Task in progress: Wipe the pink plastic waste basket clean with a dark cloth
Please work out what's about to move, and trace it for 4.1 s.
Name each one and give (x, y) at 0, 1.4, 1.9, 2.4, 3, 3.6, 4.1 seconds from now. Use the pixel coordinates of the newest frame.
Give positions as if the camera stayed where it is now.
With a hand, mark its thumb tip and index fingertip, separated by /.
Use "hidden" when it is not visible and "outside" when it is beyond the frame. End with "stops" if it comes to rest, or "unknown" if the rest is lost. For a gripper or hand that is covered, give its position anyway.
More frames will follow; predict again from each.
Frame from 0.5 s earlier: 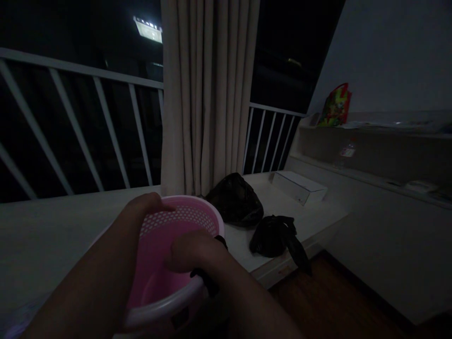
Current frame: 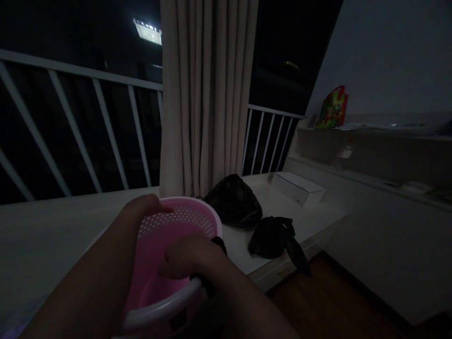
pink plastic waste basket: (155, 264) hidden (158, 265) (160, 266) (164, 262) (167, 258) (165, 258)
dark cloth: (209, 281) hidden hidden (207, 292) (207, 272) (223, 271) hidden
right hand: (158, 275)/(169, 273) (168, 278)/(181, 278) (168, 272)/(180, 275) (173, 266)/(185, 270) (184, 218)/(195, 239) (186, 253)/(197, 260) (189, 255)/(198, 259)

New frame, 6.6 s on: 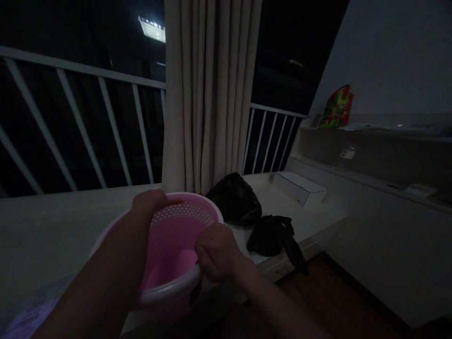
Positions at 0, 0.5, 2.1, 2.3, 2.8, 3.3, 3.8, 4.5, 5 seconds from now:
pink plastic waste basket: (162, 257) (163, 258) (160, 253) (157, 251) (161, 252) (158, 252) (158, 248) (160, 256) (161, 257)
dark cloth: (198, 262) hidden hidden hidden hidden hidden hidden (189, 270) hidden
right hand: (193, 260)/(199, 264) (195, 259)/(198, 263) (195, 256)/(201, 260) (188, 266)/(195, 266) (192, 259)/(197, 263) (191, 258)/(197, 262) (188, 272)/(195, 272) (191, 267)/(195, 269) (193, 257)/(197, 265)

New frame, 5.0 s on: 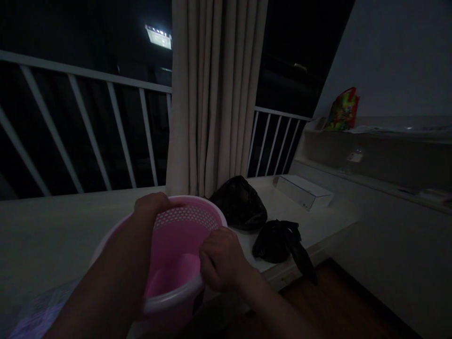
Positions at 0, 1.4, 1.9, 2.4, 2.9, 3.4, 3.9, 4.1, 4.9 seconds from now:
pink plastic waste basket: (165, 262) (167, 263) (162, 262) (166, 258) (162, 260) (181, 252) (174, 255) (170, 258) (171, 258)
dark cloth: hidden (197, 278) (200, 268) (206, 260) (199, 268) (204, 261) (194, 277) (190, 284) (189, 302)
right hand: (200, 263)/(204, 272) (201, 267)/(206, 274) (200, 258)/(206, 269) (203, 254)/(208, 265) (203, 256)/(206, 269) (201, 253)/(208, 266) (197, 257)/(204, 270) (194, 269)/(199, 279) (194, 266)/(199, 279)

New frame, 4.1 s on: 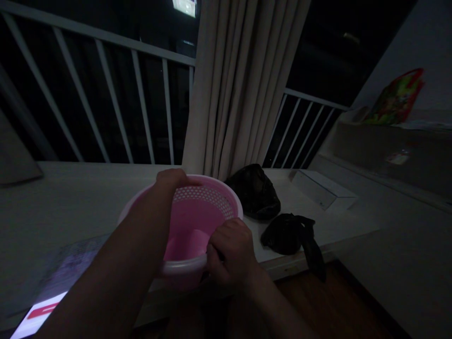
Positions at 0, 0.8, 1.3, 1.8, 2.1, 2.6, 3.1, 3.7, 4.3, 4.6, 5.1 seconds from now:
dark cloth: (208, 258) (207, 274) (207, 256) (208, 269) (205, 271) (208, 251) (216, 243) (221, 239) (201, 254) (220, 249) (217, 247)
left hand: (202, 184)/(183, 180) (202, 183)/(182, 179) (202, 185)/(184, 181) (200, 184)/(182, 181) (200, 184)/(182, 181) (203, 183)/(181, 181) (200, 183)/(181, 181) (200, 184)/(181, 182) (200, 182)/(178, 180) (199, 182)/(177, 180) (200, 183)/(192, 171)
right hand: (212, 245)/(216, 255) (213, 243)/(216, 255) (212, 246)/(214, 256) (214, 242)/(215, 252) (214, 241)/(214, 253) (214, 245)/(214, 254) (219, 241)/(218, 249) (223, 235)/(222, 243) (205, 250)/(206, 258) (215, 238)/(219, 249) (211, 243)/(216, 253)

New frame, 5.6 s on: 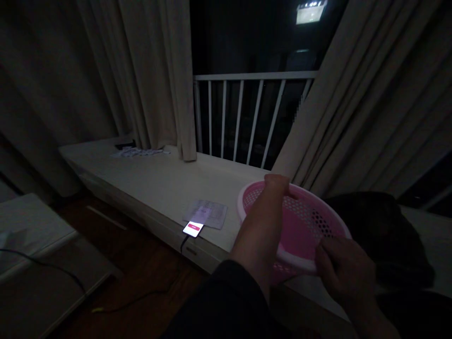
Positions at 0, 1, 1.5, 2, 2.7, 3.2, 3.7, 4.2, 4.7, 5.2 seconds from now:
pink plastic waste basket: (294, 230) (265, 230) stops
dark cloth: (318, 257) (335, 258) (334, 257) (328, 258) hidden hidden hidden hidden hidden hidden
left hand: (279, 191)/(278, 184) (297, 198)/(278, 187) (297, 197)/(279, 186) (296, 197)/(278, 186) (296, 197)/(278, 185) (296, 197)/(278, 186) (295, 196)/(277, 186) (292, 197)/(277, 185) (294, 197)/(278, 187) (298, 199)/(280, 186)
right hand: (313, 244)/(320, 261) (322, 245)/(332, 258) (320, 246)/(330, 260) (318, 249)/(326, 262) (317, 245)/(324, 260) (316, 245)/(321, 259) (313, 248)/(320, 261) (316, 247)/(320, 262) (314, 249)/(318, 262) (319, 249)/(322, 263)

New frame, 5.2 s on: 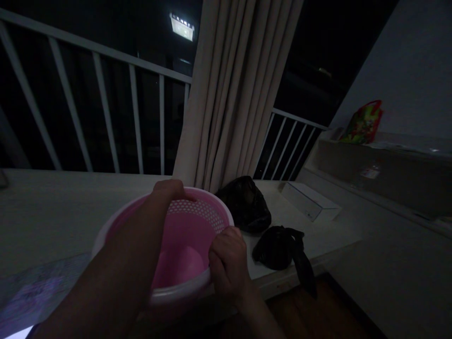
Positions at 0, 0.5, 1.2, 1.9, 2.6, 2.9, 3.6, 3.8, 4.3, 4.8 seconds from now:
right hand: (212, 254)/(216, 267) (216, 242)/(222, 255) (217, 245)/(222, 259) (217, 246)/(223, 259) (217, 251)/(224, 263) (217, 254)/(224, 266) (216, 258)/(223, 271) (217, 259)/(222, 271) (206, 272)/(212, 280) (206, 271)/(210, 277)

